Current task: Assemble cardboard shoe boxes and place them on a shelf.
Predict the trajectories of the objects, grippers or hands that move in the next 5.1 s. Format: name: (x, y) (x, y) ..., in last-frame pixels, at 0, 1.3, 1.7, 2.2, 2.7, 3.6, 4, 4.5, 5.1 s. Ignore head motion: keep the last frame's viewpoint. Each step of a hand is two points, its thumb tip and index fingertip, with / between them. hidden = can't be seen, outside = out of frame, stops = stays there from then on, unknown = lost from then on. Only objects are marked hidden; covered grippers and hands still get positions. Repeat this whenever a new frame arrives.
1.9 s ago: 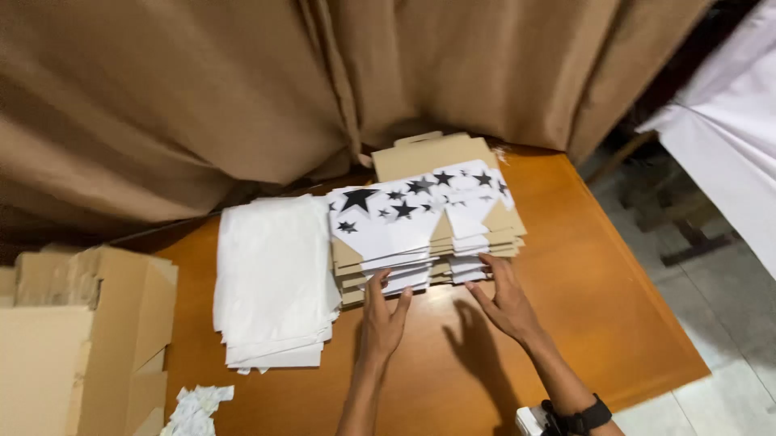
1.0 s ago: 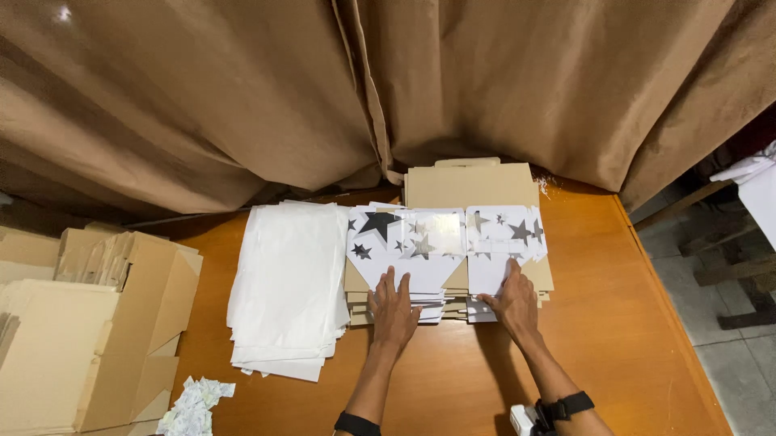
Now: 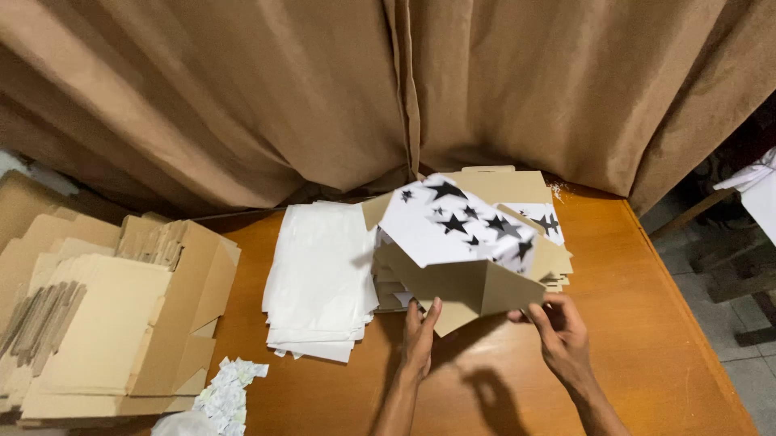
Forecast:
star-patterned cardboard shoe box: (461, 252) (562, 387) (472, 405) (459, 418) (453, 421) (464, 427) (465, 420) (478, 413) (479, 424)
left hand: (436, 305)/(415, 302) outside/(468, 396) outside/(415, 397) (441, 420)/(411, 406) (417, 404)/(380, 369) (432, 397)/(391, 350) (432, 399)/(394, 349) (430, 430)/(413, 385) (431, 381)/(409, 356)
right hand: (535, 309)/(531, 302) (606, 423)/(607, 406) (511, 429)/(506, 399) (510, 423)/(502, 407) (493, 405)/(499, 397) (507, 432)/(529, 394) (497, 399)/(492, 389) (528, 362)/(524, 357) (503, 411)/(476, 388)

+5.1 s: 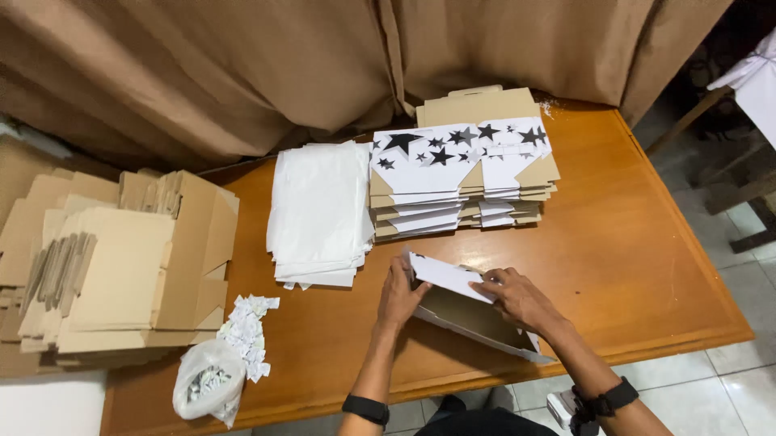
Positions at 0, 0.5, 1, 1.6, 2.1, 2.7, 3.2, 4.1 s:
left hand: (429, 281)/(407, 263) (403, 298)/(403, 268) (391, 295)/(383, 268) (444, 363)/(434, 283) (435, 314)/(430, 301) (436, 311)/(439, 297) (449, 318)/(453, 297) (483, 343)/(473, 321)
right hand: (497, 301)/(471, 284) (545, 279)/(551, 255) (552, 301)/(540, 278) (549, 312)/(549, 286) (527, 323)/(549, 289) (531, 315)/(535, 280) (519, 321)/(521, 283) (501, 315)/(507, 276)

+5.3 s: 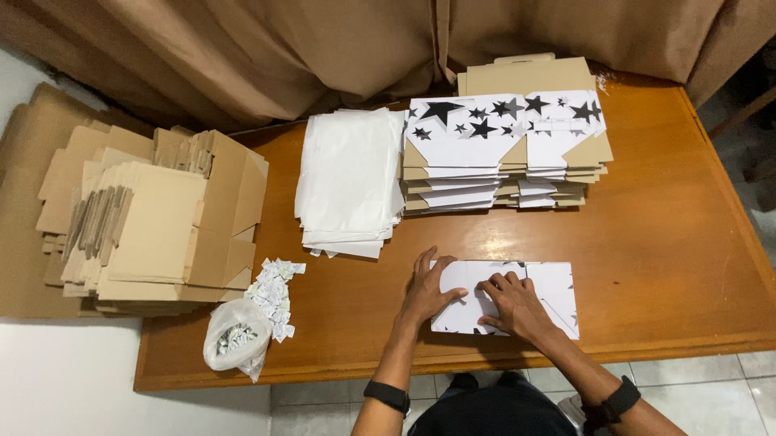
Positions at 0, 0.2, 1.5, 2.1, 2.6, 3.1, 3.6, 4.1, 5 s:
star-patterned cardboard shoe box: (503, 298) (503, 299) (500, 295) (506, 274) (497, 236) (492, 248) (492, 248) (483, 254) (483, 254)
left hand: (467, 295)/(452, 260) (468, 291)/(449, 261) (436, 256)/(437, 277) (444, 293)/(422, 263) (429, 303)/(403, 263) (451, 303)/(434, 279) (437, 302)/(410, 284) (347, 298)/(335, 292) (336, 257)/(332, 249)
right hand: (481, 326)/(478, 287) (480, 325)/(481, 296) (567, 256)/(563, 263) (581, 268)/(582, 261) (574, 304)/(598, 264) (547, 306)/(569, 264) (539, 297)/(557, 262) (392, 294)/(395, 265) (356, 252)/(351, 228)

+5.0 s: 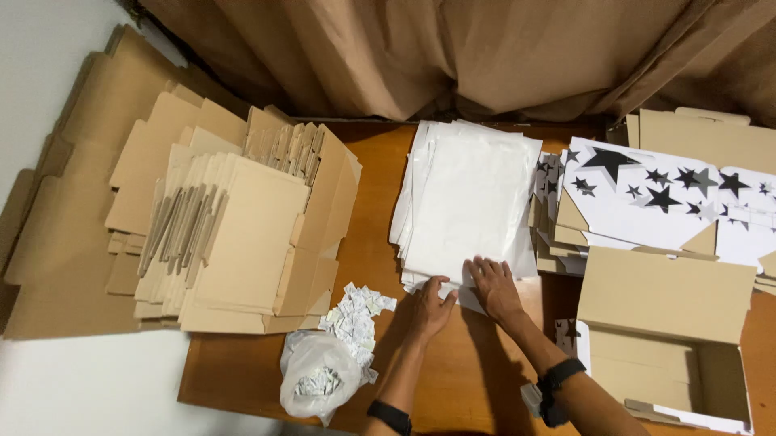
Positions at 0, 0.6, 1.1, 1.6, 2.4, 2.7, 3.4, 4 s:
white tissue paper sheet: (469, 206) (471, 209) (623, 358) (697, 333) (653, 348) (647, 348) (654, 347) (648, 349)
left hand: (454, 292)/(445, 279) (457, 295)/(461, 286) (643, 373)/(648, 343) outside (593, 339)/(585, 339) (586, 346)/(574, 341) (579, 339)/(564, 335) (643, 372)/(644, 337)
right hand: (473, 288)/(471, 258) (493, 297)/(490, 287) (652, 335)/(608, 304) outside/(717, 369) outside (755, 336)/outside (756, 335)/outside (683, 368)/(656, 332)

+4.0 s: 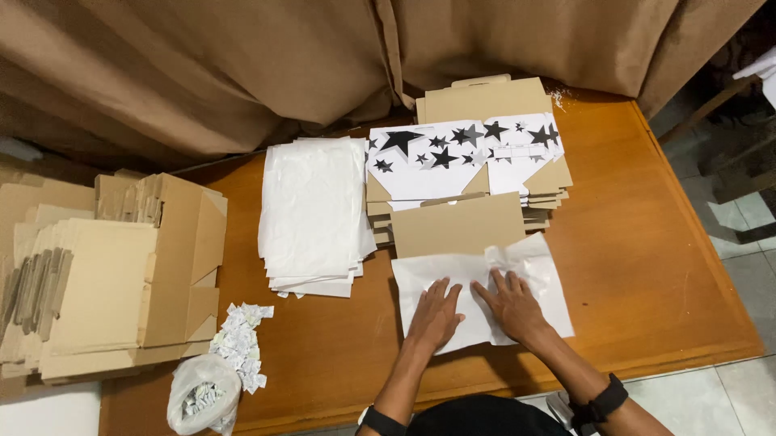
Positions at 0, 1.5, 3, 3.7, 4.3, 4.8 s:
white tissue paper sheet: (479, 297) (476, 311) (461, 310) stops
small white silica gel packet: hidden hidden hidden (273, 355) (301, 357) (392, 333)
left hand: (461, 316)/(457, 286) (442, 326)/(452, 303) (295, 372)/(285, 365) (297, 367)/(290, 362) (314, 364)/(310, 359) (389, 329)/(386, 327)
right hand: (501, 304)/(475, 280) (502, 310)/(484, 292) (262, 375)/(238, 364) (282, 365)/(274, 354) (296, 364)/(286, 355) (392, 337)/(386, 324)

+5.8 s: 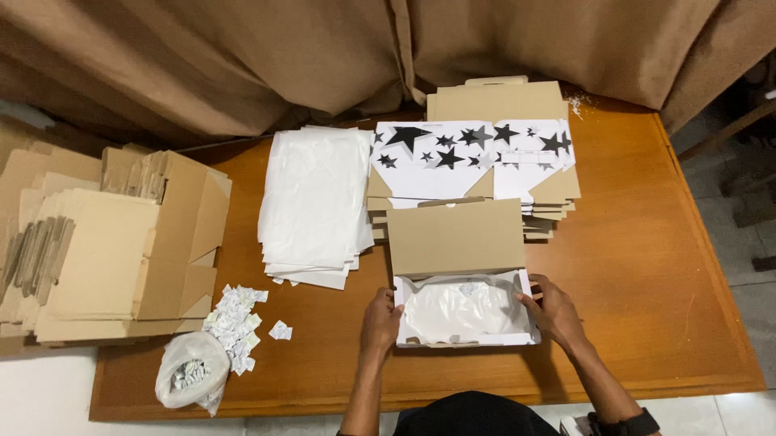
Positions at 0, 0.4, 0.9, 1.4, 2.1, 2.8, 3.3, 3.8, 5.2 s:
left hand: (402, 305)/(393, 294) (403, 283)/(391, 281) (377, 244)/(382, 238) (419, 312)/(414, 299) (451, 327)/(453, 314) (450, 320)/(461, 308) (449, 325)/(459, 313) (447, 324)/(454, 311) (462, 324)/(462, 308)
right hand: (516, 294)/(528, 277) (513, 274)/(535, 257) (556, 223)/(523, 230) (531, 295)/(534, 282) (496, 328)/(481, 313) (494, 321)/(478, 309) (486, 328)/(476, 314) stops

